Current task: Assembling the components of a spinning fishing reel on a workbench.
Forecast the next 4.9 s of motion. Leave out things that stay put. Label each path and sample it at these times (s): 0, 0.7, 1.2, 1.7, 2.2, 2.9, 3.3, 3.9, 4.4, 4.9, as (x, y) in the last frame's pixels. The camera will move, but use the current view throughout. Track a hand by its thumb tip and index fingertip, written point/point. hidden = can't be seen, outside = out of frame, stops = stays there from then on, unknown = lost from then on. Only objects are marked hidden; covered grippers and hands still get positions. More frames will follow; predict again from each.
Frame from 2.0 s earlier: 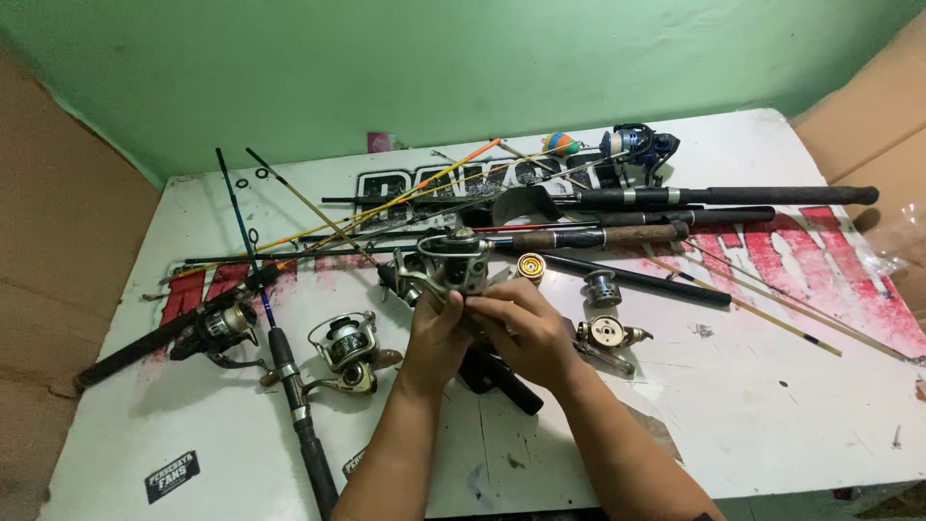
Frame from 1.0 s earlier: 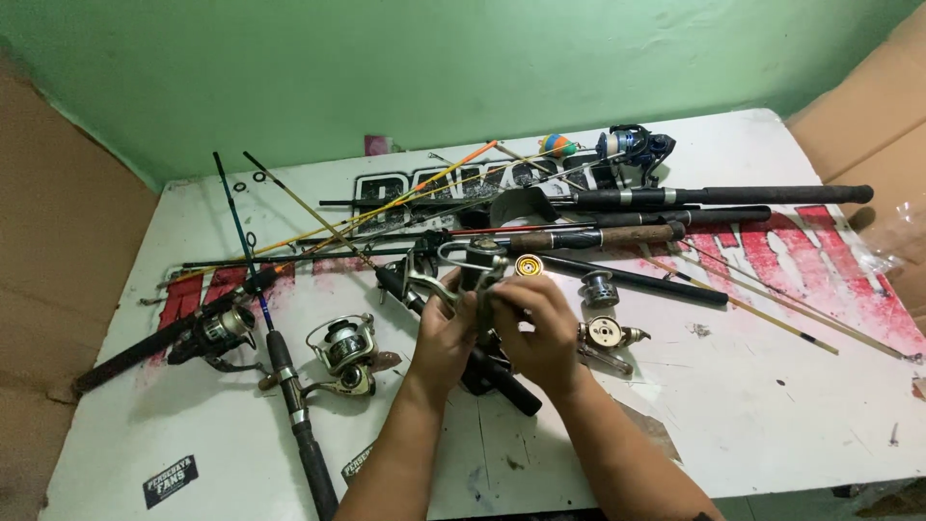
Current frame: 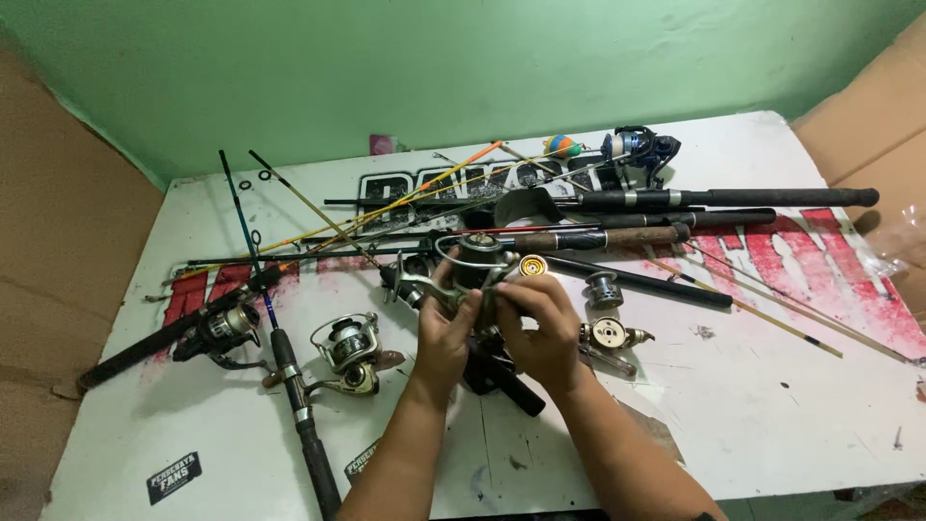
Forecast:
small gray piece of sandpaper: (489, 301) (483, 312) (489, 310) (482, 309) (475, 312) (494, 303) (495, 300) (482, 318) (488, 310) (485, 308)
left hand: (475, 296)/(453, 252) (473, 302)/(464, 273) (464, 301)/(464, 276) (451, 293)/(456, 279) (450, 295)/(455, 274) (456, 294)/(463, 293) (483, 309)/(488, 287) (469, 312)/(465, 274) (458, 308)/(461, 268) (452, 305)/(471, 286)

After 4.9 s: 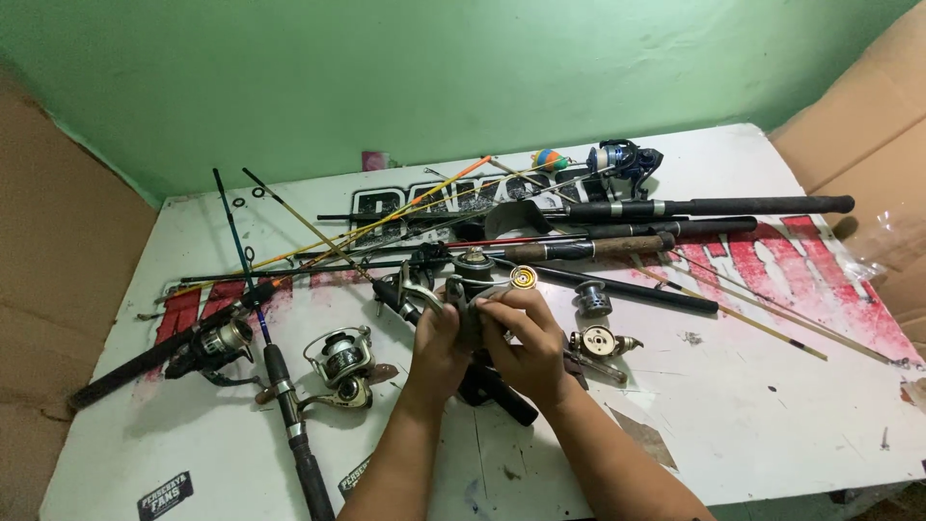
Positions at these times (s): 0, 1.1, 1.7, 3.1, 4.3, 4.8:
left hand: (445, 312)/(463, 293) (449, 303)/(465, 294) (440, 292)/(456, 272) (440, 301)/(462, 274) (448, 300)/(456, 281) (457, 310)/(454, 291)
right hand: (482, 307)/(475, 299) (478, 312)/(475, 307) (491, 300)/(493, 293) (492, 310)/(490, 306) (499, 301)/(499, 291) (477, 316)/(476, 306)

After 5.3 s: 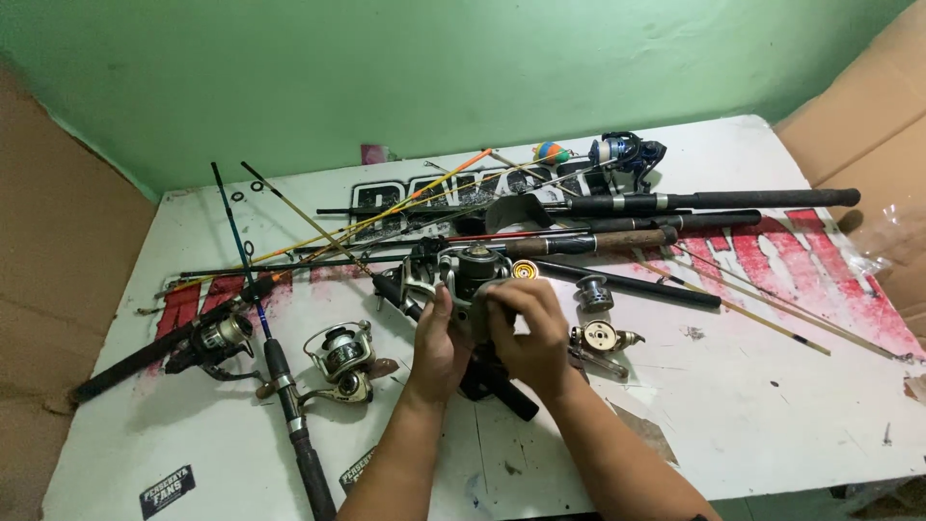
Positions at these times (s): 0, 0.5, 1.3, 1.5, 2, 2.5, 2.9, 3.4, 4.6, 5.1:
silver spinning reel with dark spool: (467, 282) (469, 282) (466, 272) (466, 272) (486, 281) (497, 268) (490, 264) (467, 265) (475, 272) (477, 270)
small gray piece of sandpaper: (482, 310) (478, 299) (481, 313) (475, 319) (494, 318) (512, 317) (518, 311) (544, 274) (505, 301) (499, 305)
left hand: (445, 293)/(472, 274) (445, 294)/(445, 261) (452, 294)/(446, 249) (472, 301)/(461, 261) (506, 318)/(479, 279) (483, 282)/(461, 244) (474, 278)/(454, 255) (461, 284)/(441, 261) (472, 285)/(454, 270) (475, 283)/(461, 272)
right hand: (488, 296)/(487, 287) (469, 318)/(464, 308) (493, 297)/(493, 288) (482, 309)/(480, 300) (485, 318)/(498, 282) (526, 275)/(526, 264) (528, 278)/(536, 260) (537, 270)/(556, 256) (507, 300)/(500, 287) (496, 304)/(490, 290)

